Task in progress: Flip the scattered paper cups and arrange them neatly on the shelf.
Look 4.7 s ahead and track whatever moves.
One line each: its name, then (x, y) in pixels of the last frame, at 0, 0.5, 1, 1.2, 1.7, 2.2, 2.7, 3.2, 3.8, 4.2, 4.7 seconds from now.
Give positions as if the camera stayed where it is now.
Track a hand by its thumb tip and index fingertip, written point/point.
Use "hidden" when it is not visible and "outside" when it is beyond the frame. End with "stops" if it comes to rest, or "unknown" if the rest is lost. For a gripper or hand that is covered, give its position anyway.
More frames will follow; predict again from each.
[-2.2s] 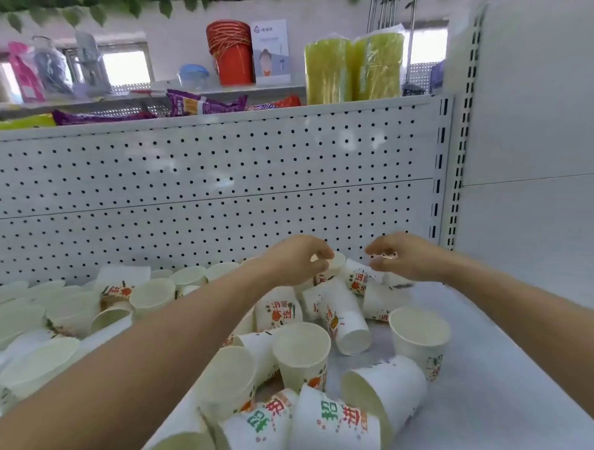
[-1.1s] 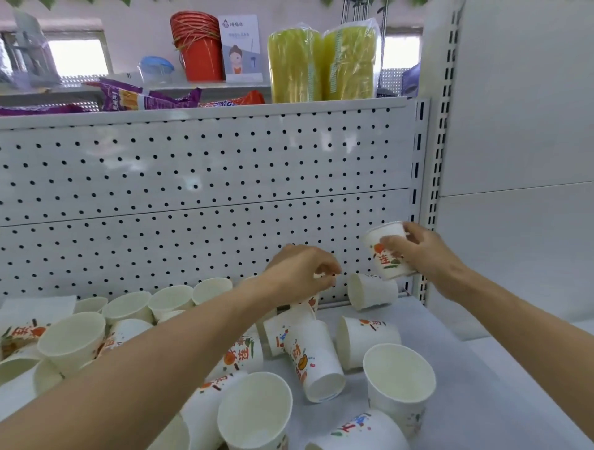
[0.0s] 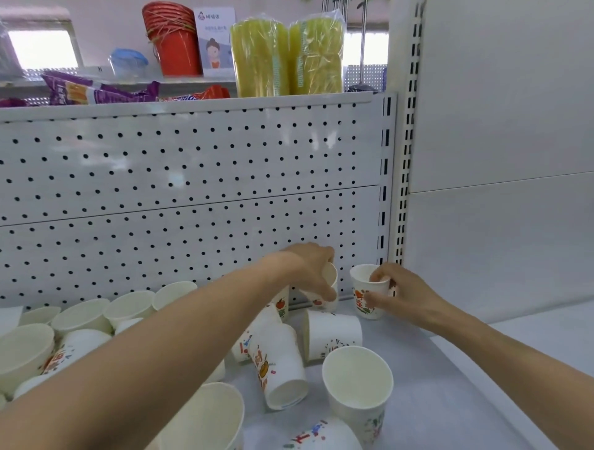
printed paper cup: (369, 290) (355, 284) (357, 278) stops
printed paper cup: (322, 286) (318, 296) (308, 294) stops
printed paper cup: (332, 334) (332, 334) (332, 334) (323, 337) (337, 336) (343, 318) (357, 312) stops
printed paper cup: (252, 336) (252, 336) (252, 336) (242, 346) (277, 330) (272, 324) stops
printed paper cup: (278, 365) (278, 365) (278, 365) (278, 365) (278, 365) (278, 365) (306, 379) (338, 351) (345, 359) (341, 350) (341, 350)
printed paper cup: (357, 390) (357, 390) (357, 390) (357, 390) (357, 390) (357, 390) (375, 409) (396, 400) (405, 346) (405, 360) (405, 360)
printed paper cup: (320, 437) (320, 437) (320, 437) (320, 437) (320, 437) (320, 437) (320, 437) (320, 437) (320, 437) (320, 437) outside
left hand: (334, 295)/(330, 261) (349, 279)/(325, 264) (307, 277)/(271, 284) (260, 315)/(259, 306) (289, 350)/(290, 306) (286, 344)/(272, 290) (304, 368)/(283, 359) (336, 348)/(304, 351) (325, 339)/(333, 338) (319, 355)/(321, 315) outside
right hand: (365, 295)/(373, 282) (354, 285)/(359, 272) (324, 314)/(318, 292) (313, 355)/(300, 316) (325, 364)/(317, 314) (331, 340)/(334, 285) outside/(340, 343) (390, 420)/(366, 352) (394, 356)/(382, 293) (397, 387)/(380, 305) outside/(255, 447)

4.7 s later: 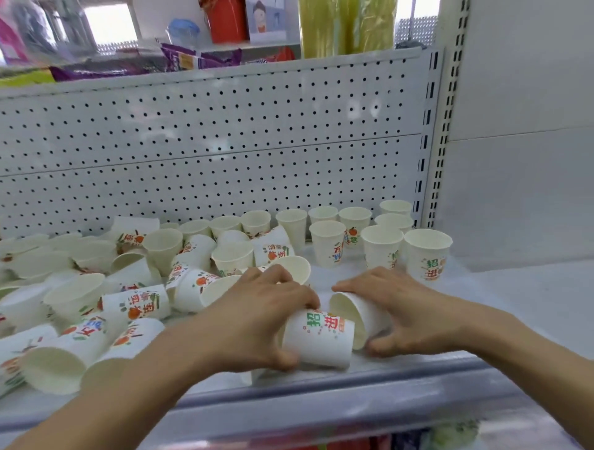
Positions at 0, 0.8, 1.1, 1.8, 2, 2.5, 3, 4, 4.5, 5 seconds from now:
printed paper cup: (357, 317) (465, 280) (469, 283) (470, 277) (470, 277) (470, 277) (470, 277) hidden hidden hidden
printed paper cup: (318, 338) (405, 291) (413, 290) (409, 288) (409, 288) (409, 288) (409, 288) hidden hidden hidden
printed paper cup: (264, 329) (264, 329) (264, 329) (252, 341) (251, 343) (409, 299) (448, 308) (445, 324) (445, 324) hidden
printed paper cup: (125, 351) (125, 351) (125, 351) (137, 351) (136, 352) (313, 315) (376, 315) stops
printed paper cup: (223, 292) (223, 292) (223, 292) (223, 292) (223, 292) (223, 292) (223, 292) (253, 325) (306, 333) (306, 333)
printed paper cup: (290, 271) (290, 271) (290, 271) (290, 271) (290, 271) (290, 271) (290, 271) (320, 281) (340, 273) (340, 273)
left hand: (306, 357)/(326, 299) (444, 292)/(430, 238) (453, 294)/(418, 234) (176, 360)/(93, 343) (163, 364)/(91, 346) (337, 345)/(288, 263) (408, 323)/(384, 260) (273, 325)/(246, 268) (247, 257)/(239, 223) (242, 261)/(238, 228)
right hand: (362, 345)/(330, 281) (451, 297)/(468, 244) (457, 295)/(483, 234) (235, 394)/(220, 303) (228, 396)/(216, 306) (377, 328)/(407, 250) (429, 328)/(455, 264) (298, 280)/(306, 238) (297, 249)/(304, 220) (254, 274)/(242, 254)

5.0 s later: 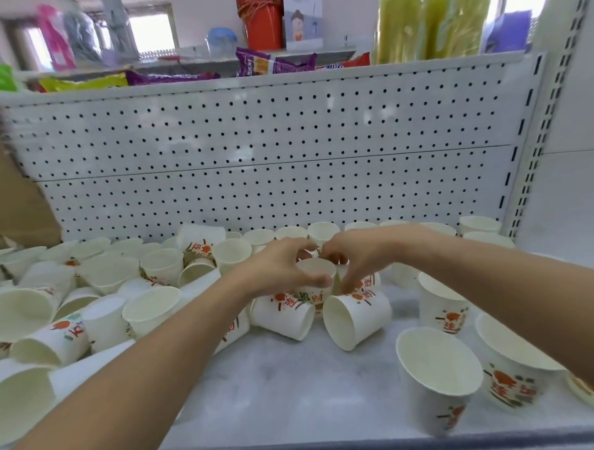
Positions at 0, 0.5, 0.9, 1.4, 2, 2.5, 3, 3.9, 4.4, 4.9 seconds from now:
printed paper cup: (360, 276) (366, 268) (390, 279) (393, 281) (393, 281) hidden hidden hidden hidden hidden
printed paper cup: (314, 283) (303, 301) (305, 299) (305, 299) (305, 299) (297, 296) (342, 304) (358, 306) hidden hidden
printed paper cup: (357, 318) (357, 318) (357, 318) (345, 308) (346, 325) (346, 325) (395, 306) (412, 310) hidden hidden
printed paper cup: hidden (344, 261) (344, 261) (352, 255) (356, 253) (360, 257) (364, 261) hidden hidden hidden
printed paper cup: (283, 315) (283, 315) (283, 315) (283, 315) (283, 315) (283, 315) (283, 315) (291, 324) (282, 315) (271, 306)
printed paper cup: (232, 329) (232, 329) (232, 329) (232, 329) (232, 329) (232, 329) (232, 329) (232, 329) (337, 349) (323, 347)
left hand: (334, 282)/(320, 244) (322, 296)/(310, 252) (332, 292)/(330, 247) (347, 264)/(354, 262) (335, 276)/(334, 250) (310, 281)/(303, 249) (359, 296)/(343, 258) (296, 310)/(301, 291) (275, 301)/(276, 311) (254, 294)/(259, 294)
right hand: (340, 295)/(322, 272) (362, 281)/(339, 246) (380, 288)/(351, 250) (359, 235)/(371, 230) (356, 239)/(358, 241) (337, 325)/(324, 284) (381, 325)/(370, 274) (329, 291)/(354, 293) (290, 358)/(289, 294) (288, 352)/(311, 308)

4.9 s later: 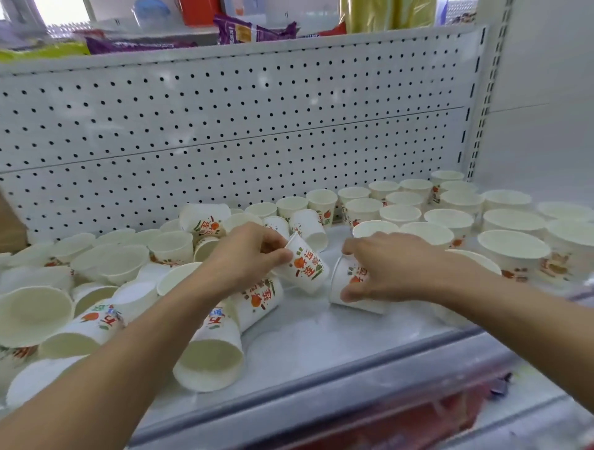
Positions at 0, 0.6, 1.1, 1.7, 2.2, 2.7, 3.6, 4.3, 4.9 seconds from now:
printed paper cup: (303, 263) (316, 277) (329, 300) stops
printed paper cup: (360, 286) (363, 284) (381, 293) (387, 291) stops
printed paper cup: (309, 228) (309, 228) (309, 228) (308, 231) (311, 232) (312, 231) (319, 224) (327, 225) hidden
printed paper cup: (277, 227) (277, 227) (277, 227) (279, 231) (283, 240) (287, 237) (281, 235) (289, 237) (289, 237)
left hand: (293, 251)/(295, 251) (317, 270)/(319, 266) (335, 314)/(335, 297) (286, 242)/(283, 243) (290, 226)/(279, 212) (295, 241)/(273, 214) (273, 220)/(278, 211) (228, 215)/(229, 207) (245, 269)/(225, 261)
right hand: (337, 292)/(345, 255) (349, 305)/(353, 238) (363, 311)/(345, 246) (309, 230)/(305, 222) (302, 223)/(306, 205) (312, 238)/(308, 211) (310, 231)/(309, 204) (305, 212)/(306, 207) (254, 233)/(251, 234)

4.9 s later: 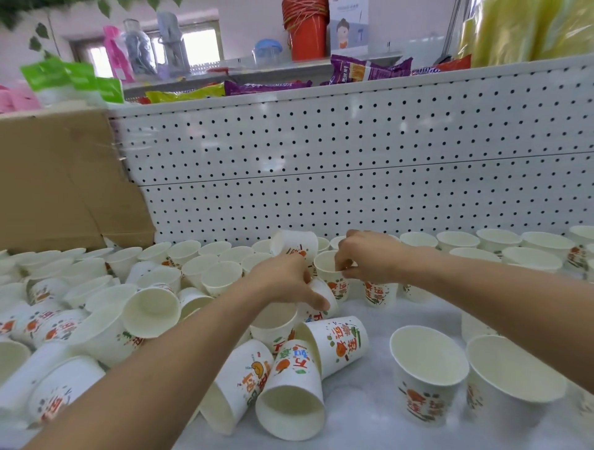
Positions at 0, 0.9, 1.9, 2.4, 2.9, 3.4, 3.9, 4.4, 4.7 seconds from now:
printed paper cup: (317, 299) (412, 301) (433, 311) (433, 311) (433, 311) hidden hidden hidden hidden
printed paper cup: (334, 343) (339, 342) (388, 313) (378, 321) (378, 321) hidden hidden hidden hidden
printed paper cup: (292, 390) (292, 390) (292, 390) (292, 390) (293, 380) (313, 349) (355, 394) (361, 385) (361, 385)
printed paper cup: (238, 384) (238, 384) (238, 384) (238, 384) (249, 385) (252, 376) (285, 395) stops
printed paper cup: (275, 325) (275, 325) (275, 325) (275, 325) (275, 325) (275, 325) (275, 325) (268, 323) (313, 316)
printed paper cup: hidden hidden hidden (219, 331) (219, 331) (219, 331) (219, 331) (229, 335) (237, 333)
left hand: (329, 307)/(308, 292) (347, 370)/(327, 307) (389, 302)/(368, 257) outside/(219, 364) (263, 426)/(246, 360) (269, 418)/(247, 342) (316, 431)/(297, 333) (242, 333)/(232, 285) (249, 332)/(236, 300)
right hand: (341, 269)/(338, 269) (413, 304)/(440, 307) (402, 286)/(388, 272) (271, 418)/(299, 334) (264, 417)/(300, 341) (291, 385)/(308, 316) (328, 403)/(307, 332) (244, 335)/(255, 297) (294, 322)/(303, 300)

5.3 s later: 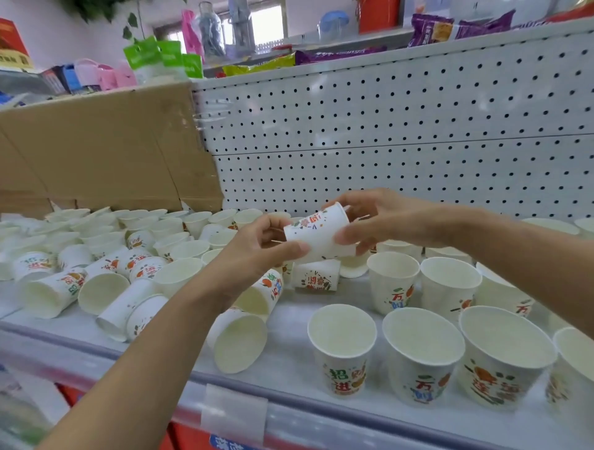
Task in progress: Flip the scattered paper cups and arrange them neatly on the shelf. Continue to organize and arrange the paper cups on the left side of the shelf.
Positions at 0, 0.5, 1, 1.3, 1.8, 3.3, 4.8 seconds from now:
printed paper cup: (319, 233) (361, 285) (372, 291) (372, 291) (372, 291) (372, 291) hidden
printed paper cup: (316, 276) (315, 271) (319, 261) (314, 224) (315, 276) (288, 273) hidden
printed paper cup: (352, 219) (352, 219) (345, 221) (348, 192) (406, 182) (345, 257) hidden
printed paper cup: (236, 340) (236, 340) (236, 340) (236, 340) (236, 340) (236, 340) (285, 329)
printed paper cup: (147, 317) (147, 317) (147, 317) (147, 317) (147, 317) (147, 317) (184, 330)
left hand: (314, 252)/(298, 231) (313, 283)/(317, 248) (318, 280)/(321, 244) (317, 239)/(306, 209) (354, 260)/(357, 229) (245, 281)/(262, 266) (194, 357)/(215, 295)
right hand: (336, 241)/(321, 219) (364, 300)/(334, 264) (349, 239)/(343, 216) (342, 214)/(351, 185) (390, 195)/(414, 166) (331, 260)/(331, 214) (256, 352)/(270, 288)

